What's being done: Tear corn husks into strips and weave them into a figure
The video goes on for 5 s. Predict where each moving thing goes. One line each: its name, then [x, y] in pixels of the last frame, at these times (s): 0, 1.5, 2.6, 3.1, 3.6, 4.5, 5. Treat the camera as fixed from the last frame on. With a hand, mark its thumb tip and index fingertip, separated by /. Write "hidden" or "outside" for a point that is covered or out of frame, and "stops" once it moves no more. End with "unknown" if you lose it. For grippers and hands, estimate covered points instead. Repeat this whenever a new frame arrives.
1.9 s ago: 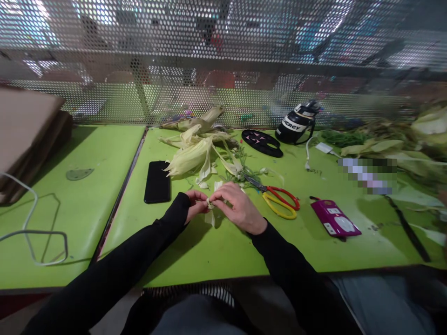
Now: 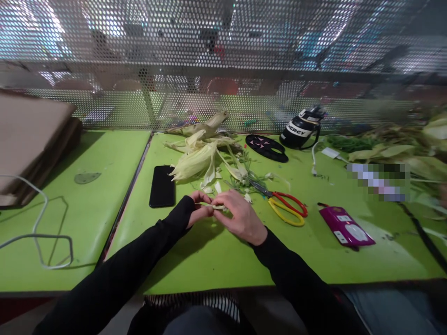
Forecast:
woven corn husk figure: [212, 207] [208, 197] [206, 193] [213, 205] [220, 218] [213, 198] [212, 203]
left hand: [217, 211]/[208, 205] [213, 197]/[207, 196] [211, 197]/[208, 192] [220, 206]/[224, 202] [228, 218]/[229, 222] [213, 199]/[216, 201] [213, 204]/[214, 209]
right hand: [212, 209]/[213, 207] [213, 202]/[219, 185] [213, 205]/[215, 211] [210, 203]/[208, 198] [213, 199]/[215, 204] [216, 202]/[222, 198] [212, 197]/[215, 202]

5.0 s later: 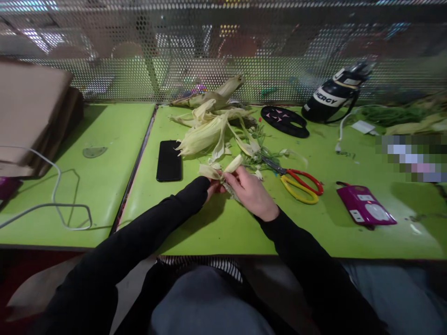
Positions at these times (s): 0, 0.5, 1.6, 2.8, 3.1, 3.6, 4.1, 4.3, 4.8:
woven corn husk figure: [222, 179] [229, 183] [212, 175] [214, 169] [215, 171] [216, 173] [221, 178] [217, 174] [218, 174]
left hand: [223, 181]/[224, 185] [234, 189]/[229, 187] [228, 179]/[228, 189] [221, 173]/[220, 166] [218, 174]/[219, 171] [219, 173]/[219, 174] [226, 179]/[225, 182] [222, 176]/[226, 173] [222, 169]/[225, 175]
right hand: [222, 173]/[226, 178] [232, 166]/[231, 175] [217, 172]/[214, 176] [223, 168]/[223, 169] [226, 172]/[226, 177] [233, 159]/[229, 162] [225, 167]/[225, 172] [232, 161]/[230, 162] [213, 182]/[219, 170]

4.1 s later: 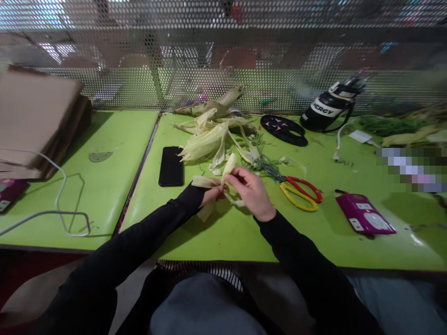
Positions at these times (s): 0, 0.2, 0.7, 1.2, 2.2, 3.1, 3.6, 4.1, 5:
left hand: [227, 185]/[225, 188] [222, 182]/[227, 179] [222, 175]/[226, 181] [233, 183]/[234, 189] [230, 181]/[227, 188] [226, 180]/[229, 183] [224, 181]/[226, 181] [227, 185]/[221, 182] [228, 183]/[221, 182]
right hand: [225, 173]/[226, 178] [233, 168]/[230, 168] [214, 188]/[220, 176] [223, 178]/[227, 190] [223, 178]/[222, 187] [225, 173]/[225, 179] [224, 178]/[225, 186] [222, 182]/[223, 188] [228, 180]/[227, 180]

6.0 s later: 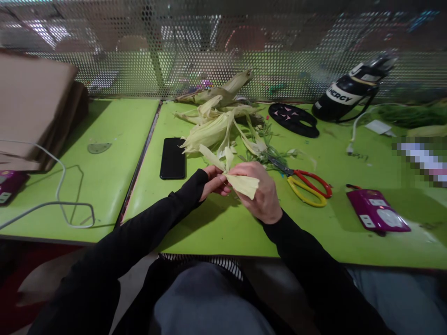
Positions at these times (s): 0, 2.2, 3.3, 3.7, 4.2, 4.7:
left hand: [234, 176]/[227, 178] [228, 175]/[232, 180] [236, 178]/[229, 180] [238, 182]/[234, 187] [236, 184]/[231, 187] [238, 177]/[229, 181]
right hand: [229, 180]/[229, 176] [241, 272]/[250, 284] [232, 171]/[232, 182] [233, 169]/[230, 175] [236, 169]/[232, 180] [230, 180]/[229, 177]

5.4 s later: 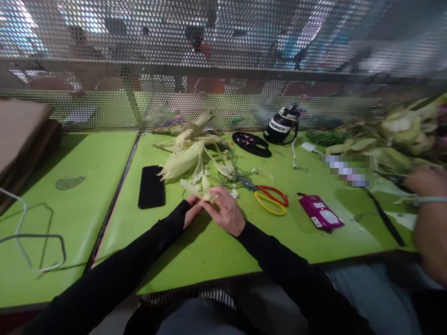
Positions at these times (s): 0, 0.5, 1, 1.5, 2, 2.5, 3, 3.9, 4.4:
right hand: [202, 202]/[203, 201] [207, 201]/[204, 200] [203, 202]/[201, 200] [202, 202]/[201, 197] [225, 220]/[220, 233] [212, 198]/[219, 212] [212, 196]/[217, 210] [205, 198]/[208, 208] [204, 198]/[206, 207]

